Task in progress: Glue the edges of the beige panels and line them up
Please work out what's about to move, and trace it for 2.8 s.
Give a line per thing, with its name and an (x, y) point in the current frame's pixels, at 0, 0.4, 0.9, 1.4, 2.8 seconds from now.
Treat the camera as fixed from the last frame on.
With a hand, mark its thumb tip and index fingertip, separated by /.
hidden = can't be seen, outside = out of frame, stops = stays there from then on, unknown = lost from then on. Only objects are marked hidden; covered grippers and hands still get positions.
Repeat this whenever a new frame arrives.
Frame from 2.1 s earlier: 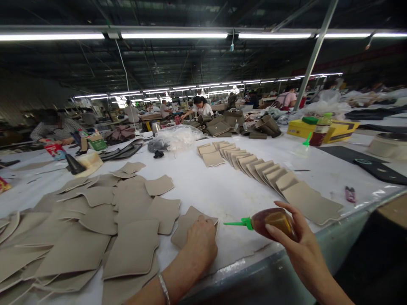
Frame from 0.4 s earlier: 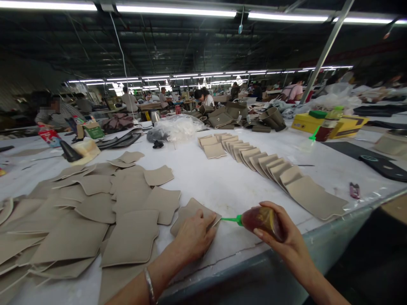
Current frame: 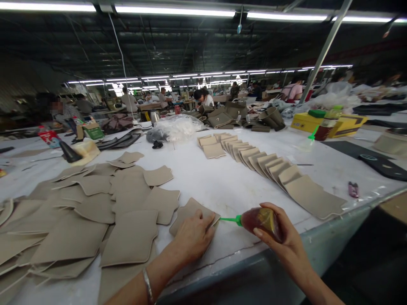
glue bottle with green nozzle: (259, 221) (257, 225) (253, 244) (254, 246) (252, 231)
right hand: (256, 223)/(261, 206) (256, 227)/(260, 210) (255, 240)/(257, 220) (254, 250)/(258, 227) (254, 229)/(258, 214)

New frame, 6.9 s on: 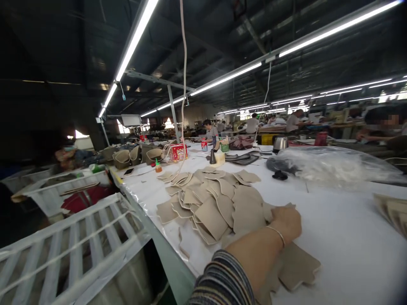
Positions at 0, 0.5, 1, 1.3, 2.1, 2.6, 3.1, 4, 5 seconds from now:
beige panel: (280, 213) (312, 261) outside outside outside outside outside outside outside

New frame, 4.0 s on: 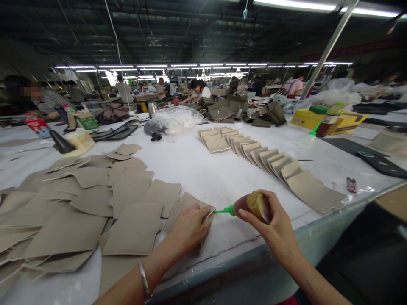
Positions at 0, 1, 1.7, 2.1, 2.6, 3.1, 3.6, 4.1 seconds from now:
glue bottle with green nozzle: (251, 208) (249, 222) (250, 226) (248, 228) (251, 213) (249, 219) (250, 221) (272, 228)
left hand: (206, 217)/(213, 215) (204, 217)/(211, 207) (203, 217)/(210, 206) (203, 217)/(211, 206) (204, 217)/(212, 208) (204, 216)/(214, 208) (204, 216)/(212, 206) (199, 211)/(204, 202)
right hand: (241, 207)/(253, 195) (245, 223)/(250, 213) (245, 227)/(252, 215) (245, 227)/(250, 215) (245, 213)/(254, 203) (246, 214)/(250, 207) (247, 217)/(249, 211) (273, 218)/(267, 212)

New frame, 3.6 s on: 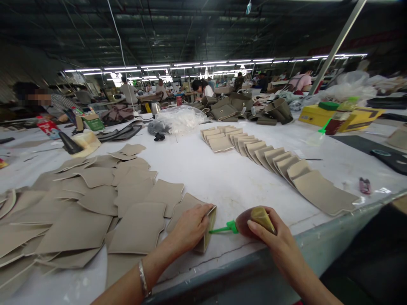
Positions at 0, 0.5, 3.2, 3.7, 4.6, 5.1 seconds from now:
glue bottle with green nozzle: (254, 223) (276, 231) hidden hidden (312, 221) (291, 220)
beige panel: (191, 219) (193, 222) (224, 145) stops
beige panel: (167, 196) (167, 196) (167, 196) (167, 197) (212, 221) (200, 221)
left hand: (206, 217)/(215, 207) (202, 212)/(206, 203) (210, 204)/(208, 215) (177, 206)/(180, 200) (216, 239)/(223, 219) (218, 229)/(213, 215)
right hand: (250, 219)/(253, 213) (278, 220)/(271, 214) unknown

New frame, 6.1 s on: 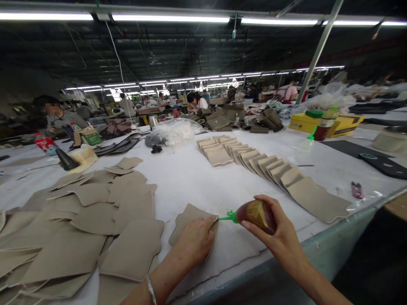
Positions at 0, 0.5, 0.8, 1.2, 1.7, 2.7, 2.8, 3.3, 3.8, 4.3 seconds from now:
glue bottle with green nozzle: (254, 216) (252, 215) (254, 215) (257, 215) (255, 222) (256, 239) (255, 246) (256, 230) (255, 237) (256, 247)
right hand: (245, 218)/(256, 199) (245, 218)/(254, 200) (248, 216)/(256, 201) (249, 217)/(259, 201) (252, 224)/(258, 210) (251, 242)/(258, 224) (251, 245)/(257, 225) (250, 228)/(257, 213) (252, 233)/(253, 223) (251, 242)/(256, 227)

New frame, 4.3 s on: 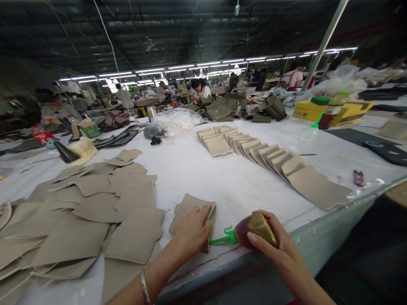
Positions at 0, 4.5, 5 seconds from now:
glue bottle with green nozzle: (254, 232) (329, 230) (311, 224)
beige panel: (193, 219) (254, 145) (254, 145)
right hand: (249, 228)/(254, 214) (355, 228)/(311, 212) (330, 219)/(297, 209)

